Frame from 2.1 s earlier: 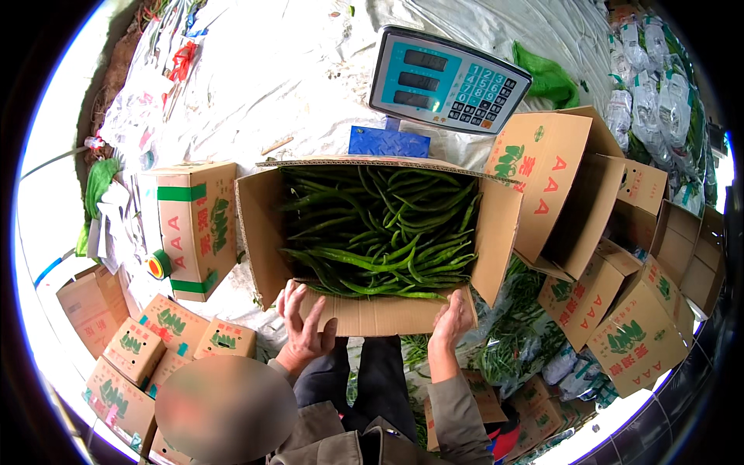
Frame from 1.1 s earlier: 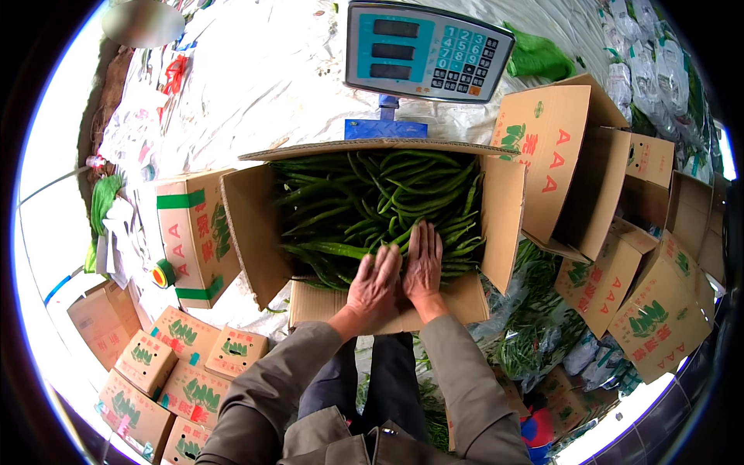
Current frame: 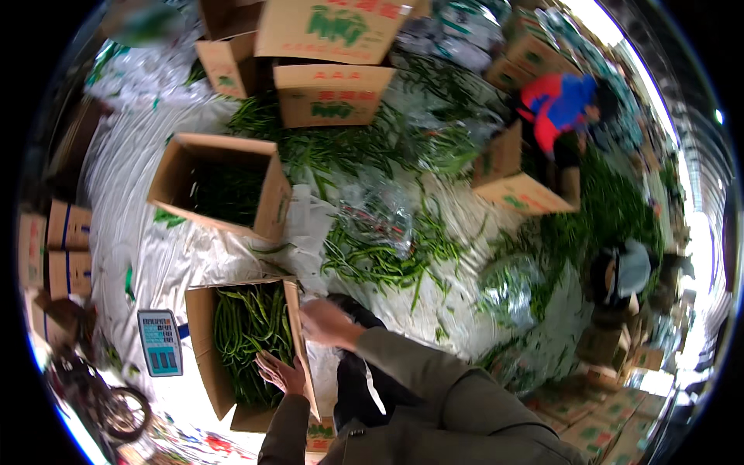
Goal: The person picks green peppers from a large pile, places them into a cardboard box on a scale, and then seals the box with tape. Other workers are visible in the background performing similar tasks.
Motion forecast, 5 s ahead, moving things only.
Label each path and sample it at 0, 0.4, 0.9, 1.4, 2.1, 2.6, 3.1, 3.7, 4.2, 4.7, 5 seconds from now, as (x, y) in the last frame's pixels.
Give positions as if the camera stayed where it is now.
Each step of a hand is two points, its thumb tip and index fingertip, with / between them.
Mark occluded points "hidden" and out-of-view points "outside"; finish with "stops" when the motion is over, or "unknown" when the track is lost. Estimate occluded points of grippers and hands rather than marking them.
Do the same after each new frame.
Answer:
bunch of long green peppers: hidden hidden hidden hidden hidden hidden hidden (559, 265) (563, 265) (583, 280) (583, 277)
left hand: (292, 358)/(257, 354) (299, 346)/(276, 351) (428, 298)/(423, 300) (495, 291)/(489, 288) (573, 311)/(567, 309) (560, 296)/(554, 299) (591, 285)/(588, 287) (599, 274)/(599, 275) (592, 273)/(592, 274) (585, 271)/(581, 273) (583, 273)/(586, 277)
right hand: (303, 330)/(302, 317) (456, 373)/(457, 381) (467, 386)/(460, 390) (524, 380)/(517, 382) (582, 377)/(578, 379) (596, 322)/(592, 324) (590, 284)/(589, 285) (567, 269)/(566, 267) (569, 266)/(568, 268) (582, 278)/(582, 275) (574, 257)/(574, 253)

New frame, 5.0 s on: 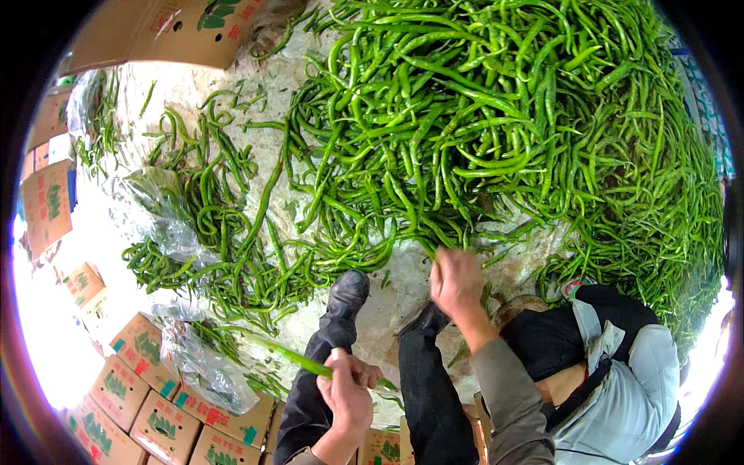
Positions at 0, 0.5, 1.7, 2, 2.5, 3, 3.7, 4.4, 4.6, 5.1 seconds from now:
bunch of long green peppers: (312, 365) (361, 342) (364, 335) (369, 338) (381, 330) (381, 332) (401, 335) (415, 338) (415, 337) (407, 334)
left hand: (337, 351)/(353, 373) (380, 351)/(384, 354) (383, 344)/(390, 348) (385, 342)/(391, 336) (397, 341)/(398, 334) (400, 345)/(405, 342) (421, 343)/(425, 339) (432, 344)/(435, 340) (431, 345)/(433, 339) (426, 345)/(429, 341)
right hand: (433, 264)/(440, 253) (455, 243)/(464, 235) (418, 210)/(431, 215) (435, 294)/(452, 299) (433, 284)/(431, 277) (540, 131)/(551, 135) (576, 182)/(575, 184) (616, 204)/(597, 202) (620, 205)/(623, 207) (550, 167)/(560, 152)

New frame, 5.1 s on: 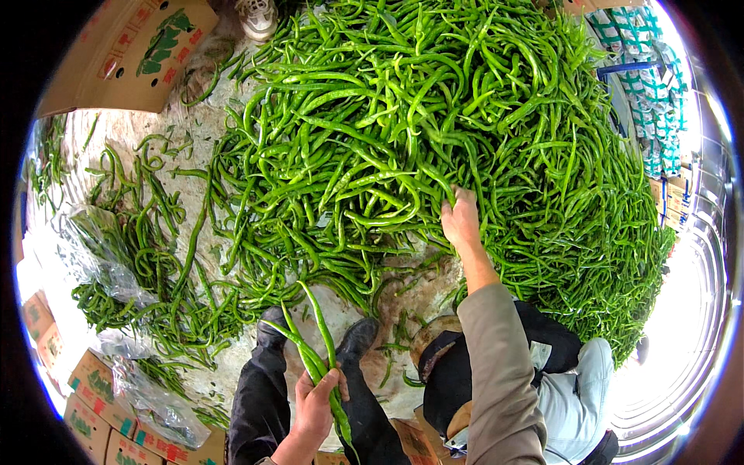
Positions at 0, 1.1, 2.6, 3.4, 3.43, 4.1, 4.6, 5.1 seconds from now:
bunch of long green peppers: (317, 363) (312, 355) (298, 395) (282, 398) (279, 408) hidden hidden hidden
handful of long green peppers: (439, 180) (435, 163) (528, 308) (464, 265) (466, 278) hidden hidden hidden
left hand: (335, 371)/(338, 367) (331, 363)/(336, 360) (314, 391)/(317, 392) (313, 410)/(312, 402) (306, 418)/(306, 408) unknown
right hand: (445, 201)/(456, 185) (424, 175)/(431, 180) (513, 312)/(508, 309) (459, 289)/(472, 285) (459, 306)/(470, 301) unknown

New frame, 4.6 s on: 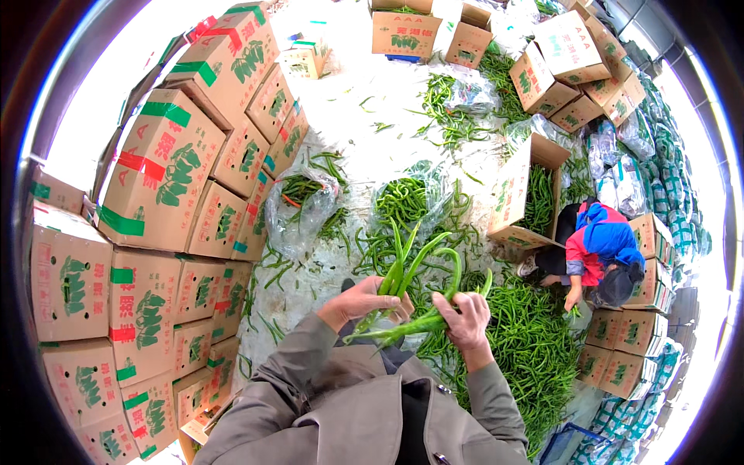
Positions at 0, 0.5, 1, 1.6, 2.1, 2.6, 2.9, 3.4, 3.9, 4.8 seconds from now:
bunch of long green peppers: (398, 273) (331, 209) (327, 160) (383, 67) (411, 31) (400, 0) (398, 6) (395, 8) (398, 4) hidden
handful of long green peppers: (428, 316) (338, 244) (330, 171) (386, 72) (413, 34) (402, 3) (400, 9) (398, 11) (401, 5) hidden
left hand: (401, 304)/(409, 304) (335, 227)/(348, 214) (325, 169)/(339, 168) (387, 60)/(393, 71) (405, 30)/(409, 32) outside/(396, 4) (392, 11)/(392, 9) (386, 11)/(390, 8) (389, 5)/(389, 1) (400, 12)/(399, 7)
right hand: (445, 308)/(437, 296) (355, 220)/(344, 200) (333, 152)/(315, 140) (396, 67)/(384, 65) (419, 29)/(414, 29) (404, 1)/(402, 0) (402, 4)/(400, 4) (402, 7)/(399, 6) (408, 6)/(408, 4) (410, 16)/(406, 13)

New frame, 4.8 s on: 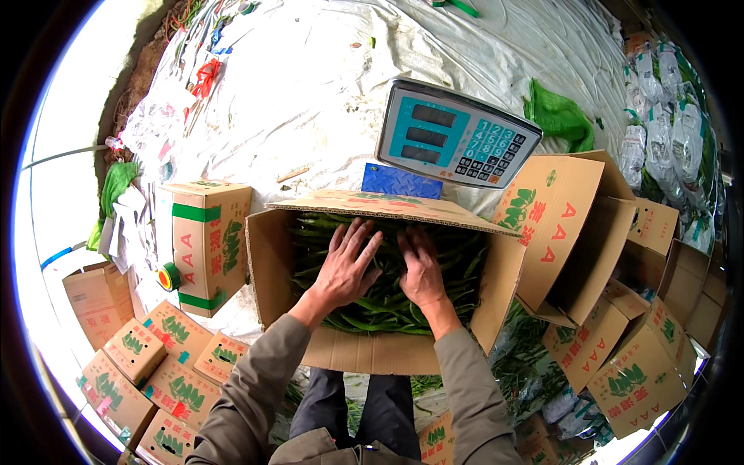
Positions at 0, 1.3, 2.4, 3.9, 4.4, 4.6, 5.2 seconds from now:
cardboard box of green peppers: (384, 277) (384, 277) (363, 280) (217, 79) (217, 70) (211, 65) (232, 74)
left hand: (376, 270)/(380, 233) (254, 297)/(243, 277) (283, 169)/(283, 198) (144, 82)/(148, 93) (139, 125)/(147, 124) (140, 120)/(147, 114) (249, 83)/(222, 78)
right hand: (411, 260)/(406, 233) (382, 273)/(384, 262) (431, 355)/(438, 367) (333, 79)/(361, 96) (298, 28)/(315, 30) (293, 28)/(307, 20) (249, 77)/(227, 54)

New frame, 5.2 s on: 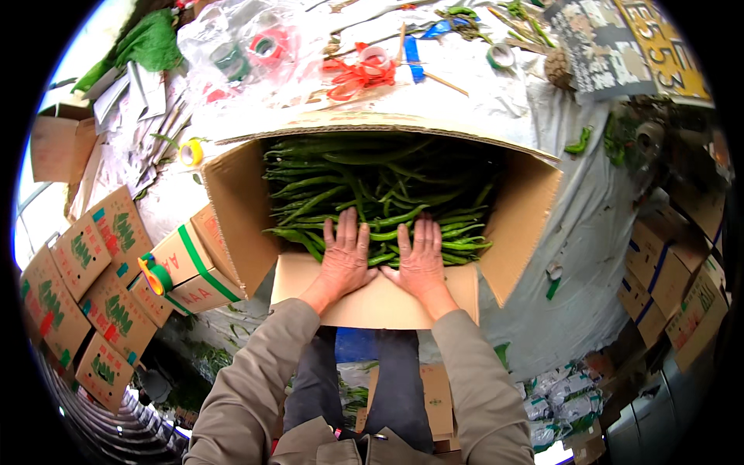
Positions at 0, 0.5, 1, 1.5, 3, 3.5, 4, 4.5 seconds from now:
cardboard box of green peppers: (379, 215) (378, 216) (369, 188) (371, 193) (355, 149) (361, 188) (365, 186) (345, 129)
left hand: (377, 268)/(365, 222) (371, 281)/(364, 222) (369, 217)/(345, 181) (374, 217)/(347, 185) (395, 156)/(377, 134) (385, 208)/(373, 180) (390, 188)/(382, 162) (406, 134)/(396, 113)
right hand: (384, 268)/(403, 221) (397, 313)/(405, 296) (398, 213)/(428, 167) (406, 214)/(431, 169) (372, 130)/(377, 88) (374, 206)/(389, 170) (386, 197)/(397, 168) (395, 122)/(403, 91)

